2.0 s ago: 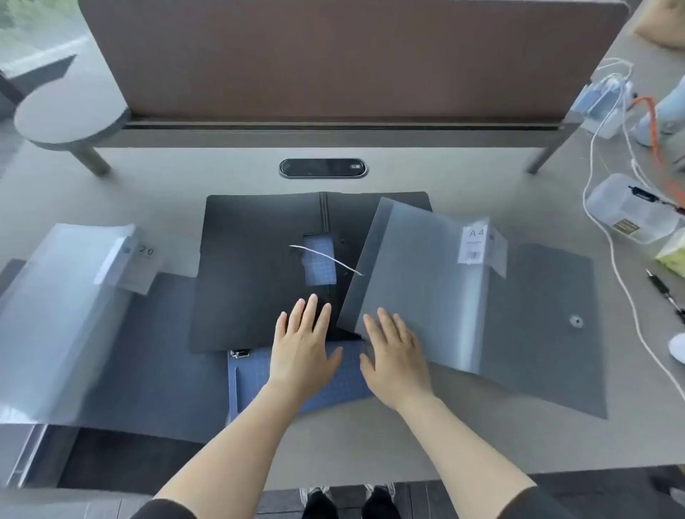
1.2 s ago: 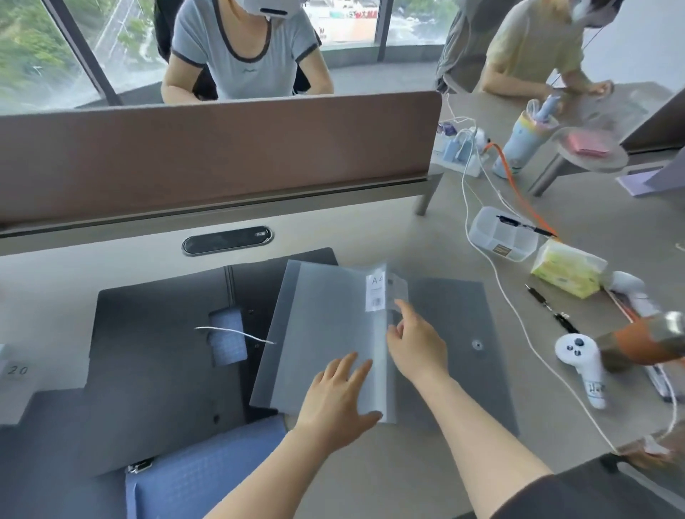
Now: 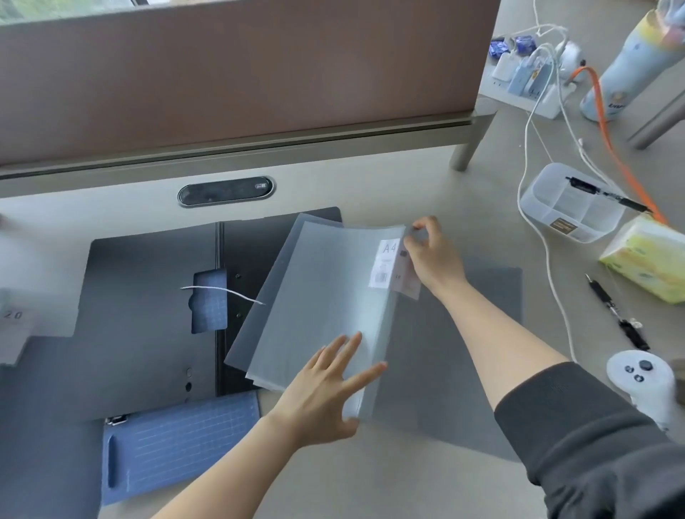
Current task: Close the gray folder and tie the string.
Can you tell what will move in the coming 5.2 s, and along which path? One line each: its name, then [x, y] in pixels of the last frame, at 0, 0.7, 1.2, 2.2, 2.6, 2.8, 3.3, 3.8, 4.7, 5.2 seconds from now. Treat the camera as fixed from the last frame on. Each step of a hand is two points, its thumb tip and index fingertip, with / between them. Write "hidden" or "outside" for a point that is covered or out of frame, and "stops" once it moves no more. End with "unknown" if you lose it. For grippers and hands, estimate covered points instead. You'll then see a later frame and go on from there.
translucent gray string-tie folder: [369, 326] [354, 320] [331, 265] [319, 359] [320, 356] [321, 355] [320, 352] [319, 352] [321, 353] [319, 358]
left hand: [355, 419]/[383, 360] [363, 316]/[355, 301] [281, 248]/[286, 244] [279, 337]/[257, 297] [352, 377]/[356, 325] [353, 378]/[357, 326] [353, 378]/[351, 319] [353, 376]/[348, 320] [342, 366]/[336, 322] [261, 344]/[258, 333]
right hand: [410, 239]/[413, 231] [375, 205]/[396, 221] [418, 148]/[422, 141] [403, 354]/[404, 352] [412, 355]/[412, 354] [410, 350]/[399, 350] [358, 320]/[353, 313] [382, 363]/[374, 354] [392, 314]/[396, 322] [400, 370]/[399, 373]

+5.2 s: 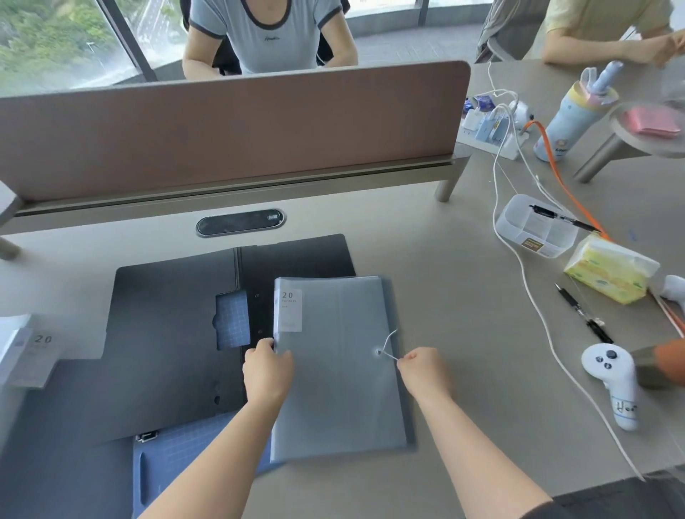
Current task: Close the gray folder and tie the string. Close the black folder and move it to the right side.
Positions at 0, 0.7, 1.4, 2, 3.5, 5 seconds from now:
translucent gray string-tie folder: [337, 366] [418, 362] [445, 359] [387, 351] stops
black folder with spine cutout: [219, 332] [219, 332] [219, 332] [219, 332] [237, 307] [282, 359]
left hand: [282, 356]/[278, 348] [361, 361]/[357, 364] [390, 352]/[385, 351] [258, 365]/[249, 346] [239, 315]/[224, 314] [236, 388]/[236, 369]
right hand: [409, 373]/[410, 375] [482, 354]/[482, 352] [497, 348]/[506, 344] [308, 349]/[302, 326] [314, 306]/[339, 296] [337, 352]/[351, 355]

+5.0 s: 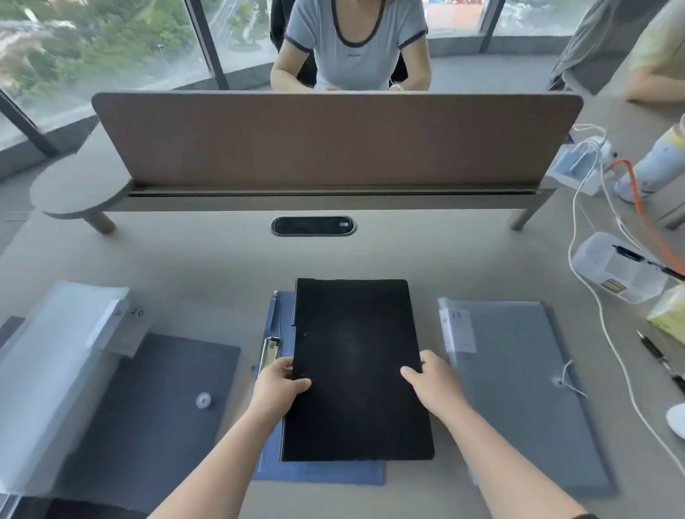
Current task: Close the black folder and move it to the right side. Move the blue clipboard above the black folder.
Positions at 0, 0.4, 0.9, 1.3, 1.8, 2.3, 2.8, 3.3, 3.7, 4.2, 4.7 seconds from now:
black folder with spine cutout: [356, 366] [360, 363] [477, 368] [520, 392] [522, 395] [525, 386] stops
blue clipboard: [280, 385] [280, 385] [280, 385] [280, 385] [280, 385] [280, 385] [280, 385] [322, 383] [320, 385] [344, 362] [476, 330]
left hand: [306, 387]/[308, 368] [312, 372]/[307, 366] [418, 364]/[413, 374] [468, 384]/[462, 394] [467, 389]/[464, 392] [411, 375]/[410, 379] [267, 388]/[266, 382] [256, 385]/[256, 391] [258, 386]/[248, 395] [284, 361]/[279, 375] [413, 325]/[397, 328]
right hand: [405, 367]/[419, 373] [412, 361]/[424, 360] [537, 366]/[543, 382] [577, 388]/[576, 391] [568, 388]/[581, 389] [499, 357]/[498, 348] [374, 382]/[380, 368] [381, 389]/[382, 392] [385, 395]/[385, 388] [409, 354]/[410, 353] [544, 315]/[549, 317]

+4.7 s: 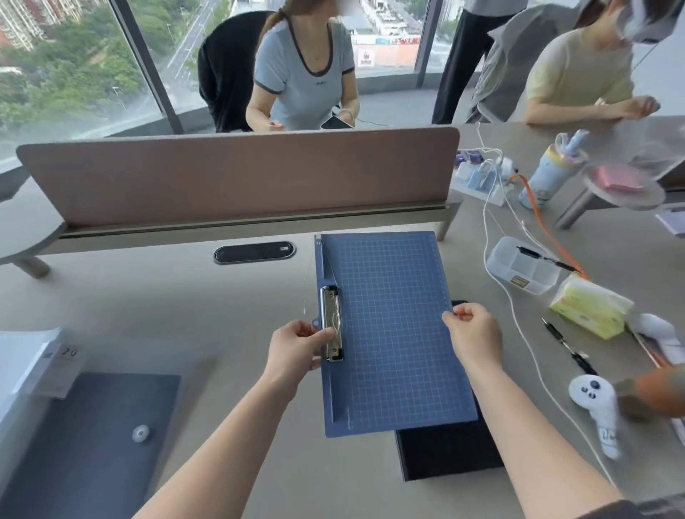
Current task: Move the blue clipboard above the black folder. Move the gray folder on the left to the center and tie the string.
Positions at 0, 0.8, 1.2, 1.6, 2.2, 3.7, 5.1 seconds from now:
blue clipboard: [391, 330] [458, 387] [452, 387] [450, 385] [448, 384] hidden hidden
translucent gray string-tie folder: [64, 428] [64, 428] [64, 428] [64, 428] [64, 428] [64, 428] [72, 416]
left hand: [334, 331]/[321, 336] [407, 387]/[395, 393] [402, 389]/[392, 395] [399, 383]/[390, 391] [397, 380]/[389, 391] outside outside
right hand: [447, 310]/[452, 312] [499, 363]/[503, 363] [492, 366]/[499, 366] [488, 366]/[498, 367] [485, 365]/[493, 365] [63, 427]/[73, 384] [33, 336]/[25, 340]

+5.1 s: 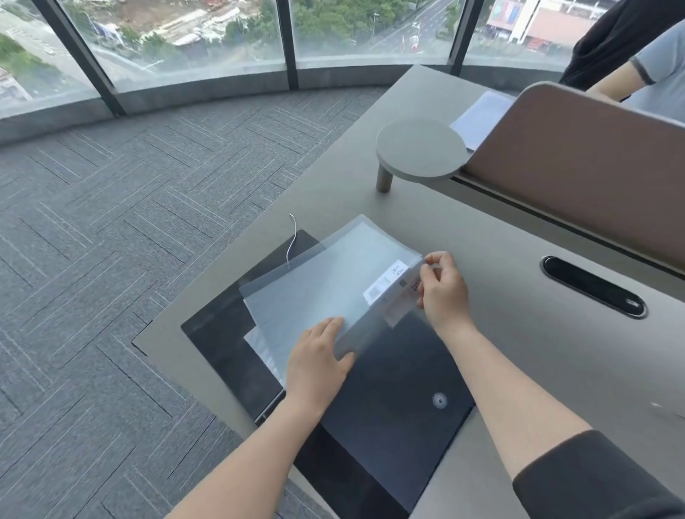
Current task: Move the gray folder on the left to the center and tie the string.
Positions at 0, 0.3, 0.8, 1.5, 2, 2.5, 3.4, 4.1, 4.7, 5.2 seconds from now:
translucent gray string-tie folder: [364, 326] [369, 328] [394, 276] [564, 321] [543, 432] [514, 441] stops
left hand: [352, 350]/[342, 317] [352, 342]/[350, 333] [372, 285]/[361, 294] [602, 331]/[624, 330] [579, 434]/[582, 437] [542, 445]/[529, 449] [575, 487]/[588, 442] [571, 488]/[587, 443] [573, 489]/[587, 443] [552, 465]/[546, 410]
right hand: [428, 268]/[422, 268] [427, 271]/[425, 258] [490, 300]/[498, 276] outside outside outside [667, 508]/[645, 500] outside outside outside

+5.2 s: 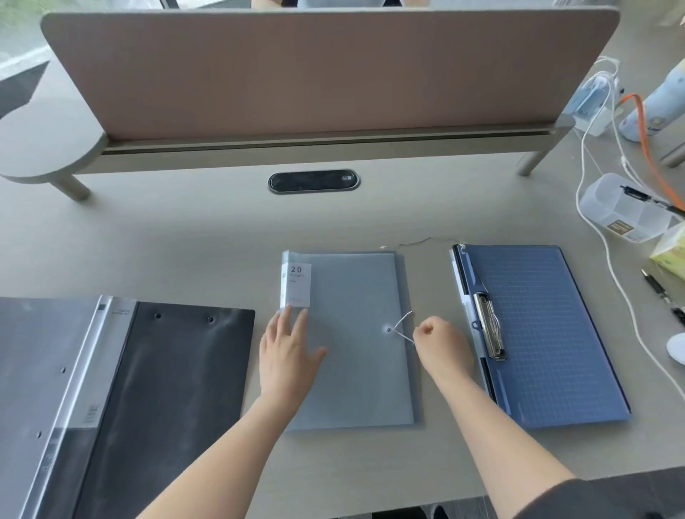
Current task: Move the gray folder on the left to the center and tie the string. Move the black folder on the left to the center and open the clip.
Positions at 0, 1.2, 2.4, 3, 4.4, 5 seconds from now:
translucent gray string-tie folder: [346, 338] [435, 302] [535, 336] [536, 335] hidden hidden
left hand: [322, 348]/[303, 310] [378, 291]/[378, 295] [499, 329]/[480, 338] [496, 328]/[473, 335] [108, 422]/[51, 404] [109, 413]/[52, 394]
right hand: [427, 331]/[419, 336] [507, 300]/[501, 307] [589, 336]/[588, 332] [589, 328]/[596, 321] [183, 392]/[166, 359] [222, 325]/[246, 285]

